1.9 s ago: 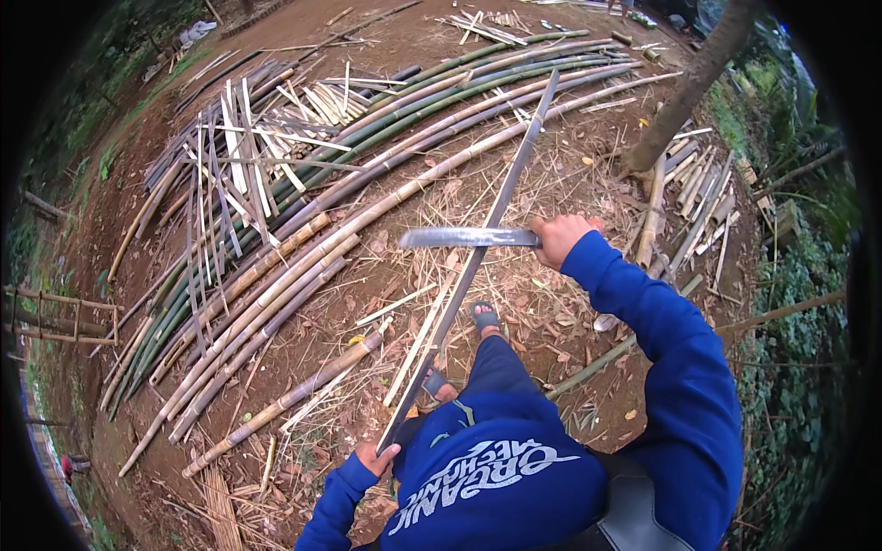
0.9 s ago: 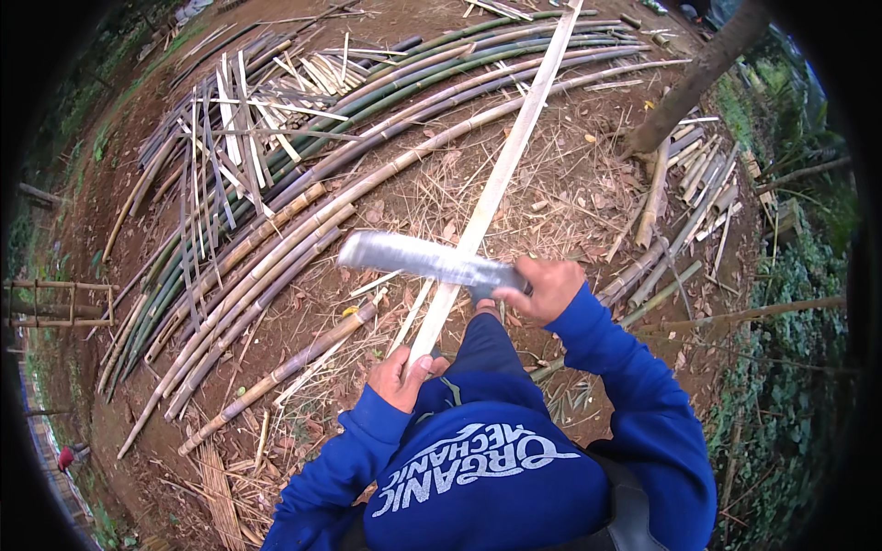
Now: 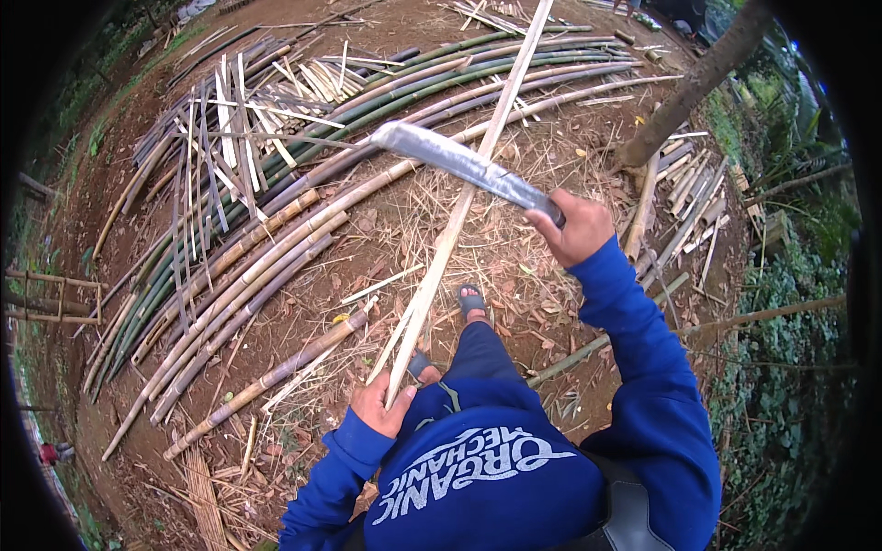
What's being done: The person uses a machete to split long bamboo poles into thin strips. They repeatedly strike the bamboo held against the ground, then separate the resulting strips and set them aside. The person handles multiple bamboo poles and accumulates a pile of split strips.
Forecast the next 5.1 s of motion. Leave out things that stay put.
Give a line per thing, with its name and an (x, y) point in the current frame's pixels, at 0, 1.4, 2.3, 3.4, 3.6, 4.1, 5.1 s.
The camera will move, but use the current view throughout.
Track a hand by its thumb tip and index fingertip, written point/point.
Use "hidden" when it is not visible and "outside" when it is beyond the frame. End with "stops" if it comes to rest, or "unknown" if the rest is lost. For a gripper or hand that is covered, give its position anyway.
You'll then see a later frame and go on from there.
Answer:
machete with orange handle: (493, 178) (599, 203) (492, 246) (511, 219) (486, 280) (532, 202) (507, 258)
long split bamboo strip: (458, 220) (485, 307) (475, 287) (485, 276) (478, 273) (480, 268) (478, 290)
left hand: (411, 388)/(403, 381) (390, 433)/(381, 419) (427, 377)/(431, 385) (437, 373)/(439, 382) (422, 387)/(423, 398) (402, 397)/(397, 413) (360, 427)/(365, 434)
right hand: (515, 235)/(546, 230) (571, 212)/(572, 221) (548, 261)/(554, 255) (555, 257)/(559, 253) (544, 274)/(548, 268) (575, 225)/(575, 216) (562, 246)/(564, 237)

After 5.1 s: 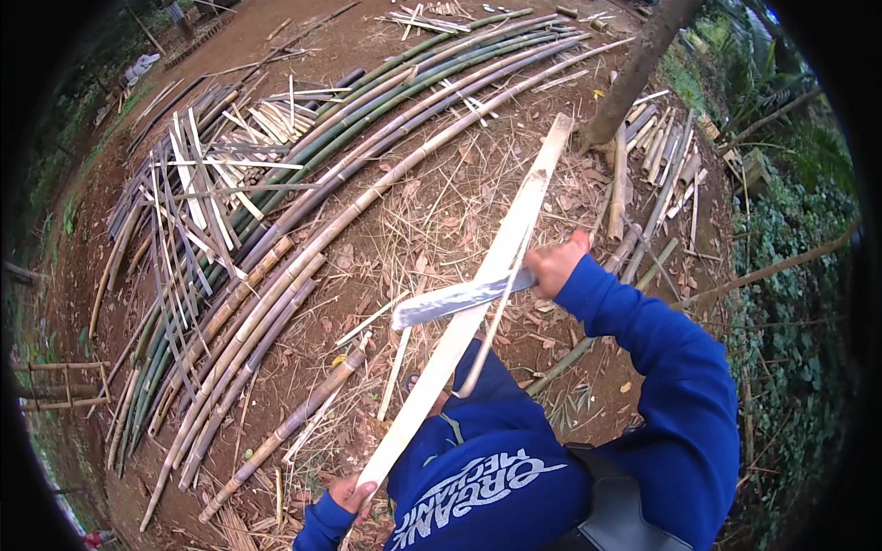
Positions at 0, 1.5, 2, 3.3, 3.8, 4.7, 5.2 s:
machete with orange handle: (488, 289) (445, 327) (451, 262) (479, 211) (572, 121) (549, 145) (561, 157)
long split bamboo strip: (463, 328) (436, 319) (452, 315) (449, 294) (464, 300) (485, 306) (501, 312)
left hand: (372, 483)/(378, 487) (420, 405)/(421, 417) (425, 418)/(424, 413) (391, 494)/(391, 499) (383, 507)/(382, 512) (391, 506)/(385, 502) (391, 518)/(386, 512)
right hand: (544, 266)/(544, 256) (498, 333)/(504, 323) (505, 276)/(513, 274) (528, 217)/(533, 208) (592, 156)/(597, 152) (590, 177)/(596, 174) (608, 170)/(612, 160)

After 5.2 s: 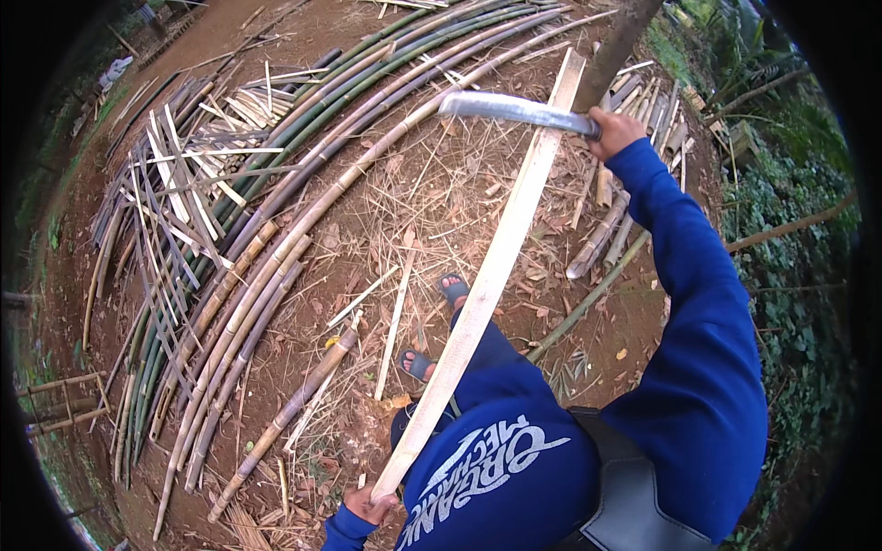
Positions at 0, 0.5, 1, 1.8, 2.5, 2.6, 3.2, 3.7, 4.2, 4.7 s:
machete with orange handle: (544, 116) (595, 84) (681, 129) (383, 307) (472, 110) (438, 164) (537, 70) (562, 105) (623, 114) (497, 169)
long split bamboo strip: (493, 275) (504, 286) (409, 302) (400, 232) (448, 225) (442, 226) (447, 226) (456, 218) (442, 219) (440, 242)
left hand: (398, 498)/(392, 492) (398, 493)/(401, 495) (331, 519)/(331, 511) (390, 403)/(367, 392) (404, 450)/(386, 434) (402, 446)/(384, 429) (385, 478)/(367, 453) (388, 454)/(360, 442) (395, 449)/(359, 445) (398, 436)/(371, 429)
right hand: (593, 127)/(597, 117) (630, 115)/(631, 106) (677, 145)/(687, 144) (437, 298)/(451, 288) (514, 145)/(526, 151) (495, 188)/(510, 188) (569, 108)/(579, 111) (570, 149)/(580, 158) (599, 118)/(588, 135) (470, 194)/(468, 194)

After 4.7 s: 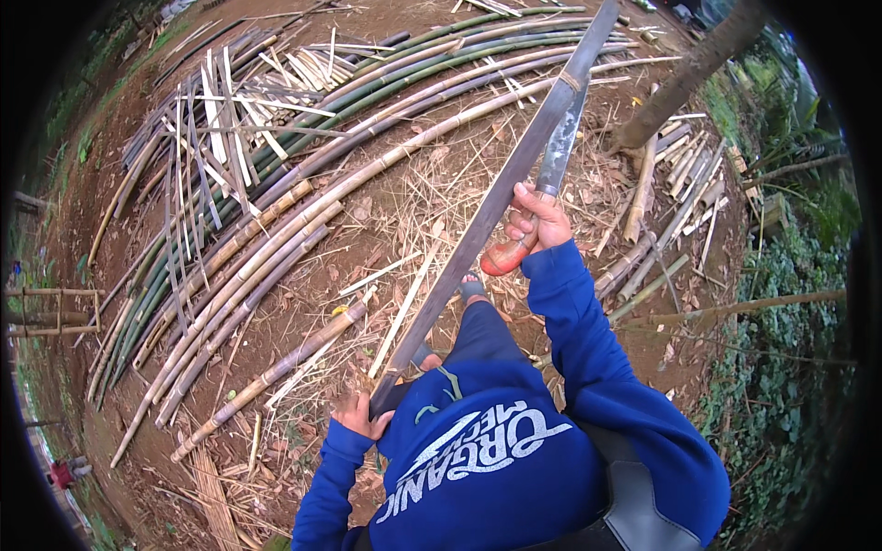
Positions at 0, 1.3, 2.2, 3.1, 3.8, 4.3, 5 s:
machete with orange handle: (551, 172) (491, 215) (502, 185) (521, 215) (626, 176) (494, 245) (539, 182)
long split bamboo strip: (482, 227) (458, 250) (461, 255) (454, 280) (437, 278) (428, 292) (448, 300)
left hand: (392, 410)/(367, 397) (417, 319)/(423, 343) (399, 371)/(401, 382) (367, 410)/(366, 418) (357, 421)/(346, 414) (365, 427)/(351, 410) (368, 444)/(357, 434)
right hand: (523, 188)/(519, 189) (512, 263)/(521, 271) (526, 218)/(546, 223) (565, 224)/(581, 228) (631, 214)/(632, 225) (512, 269)/(538, 264) (560, 206)/(580, 207)

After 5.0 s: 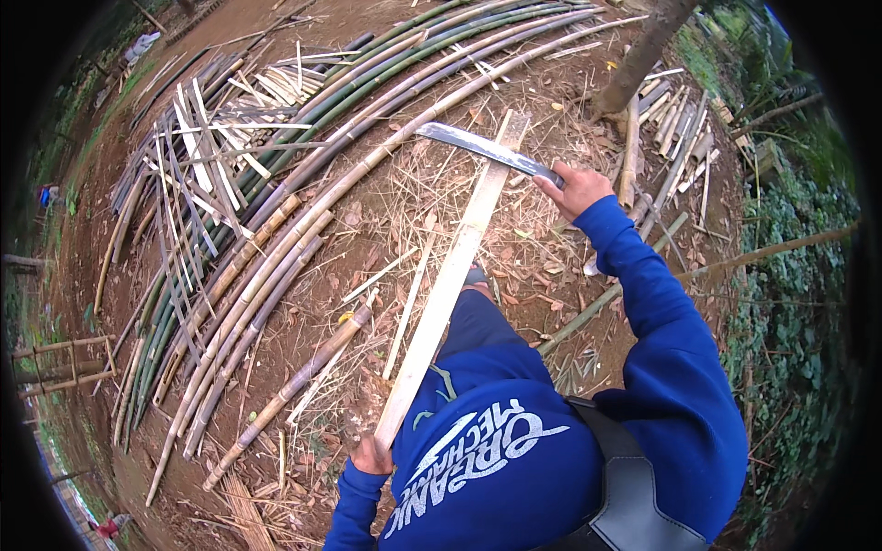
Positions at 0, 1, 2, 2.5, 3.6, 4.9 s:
machete with orange handle: (514, 160) (508, 207) (668, 157) (594, 183) (616, 192) hidden
long split bamboo strip: (445, 292) (444, 326) (462, 354) (472, 364) (434, 369) (354, 235)
left hand: (385, 447)/(373, 439) (381, 454)/(368, 443) (393, 450)/(375, 446) (382, 456)/(370, 457) (407, 410)/(401, 396) (426, 231)/(425, 231)
right hand: (539, 181)/(562, 178) (532, 224)/(554, 221) (672, 179)/(663, 204) (620, 218)/(648, 223) (610, 199)/(598, 220) (626, 306)/(633, 309)

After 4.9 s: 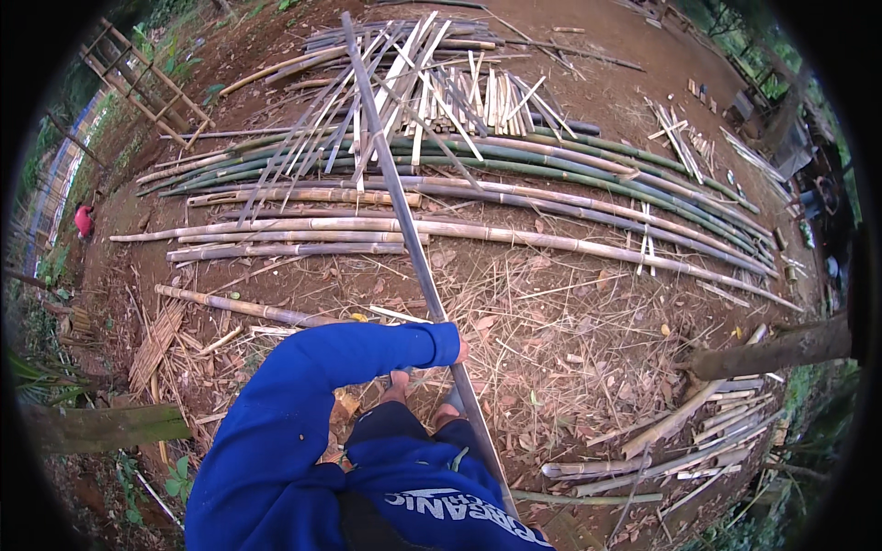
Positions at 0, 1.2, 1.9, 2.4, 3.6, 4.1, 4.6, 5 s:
machete with orange handle: hidden (508, 459) (463, 369) (450, 321) (436, 397) (427, 386) (421, 397) (423, 378)
long split bamboo strip: (425, 275) (437, 195) (437, 195) (437, 195) (437, 195) (437, 195) hidden hidden
worn brown wooden chopping block: (338, 413) (338, 413) (338, 413) (338, 413) (338, 413) (338, 413) (338, 413) (320, 438)
left hand: (453, 354)/(451, 353) (385, 413)/(384, 412) (373, 447)/(370, 445) (384, 354)/(381, 351) (388, 433)/(378, 442) (351, 425)/(352, 445) (327, 403)/(307, 402) (327, 449)/(308, 441)
right hand: (527, 525)/(531, 532) (501, 445)/(502, 450) (463, 377)/(464, 382) (450, 321)/(450, 324) (442, 407)/(443, 407) (430, 396)/(431, 397) (423, 408)/(425, 407) (426, 390)/(427, 388)

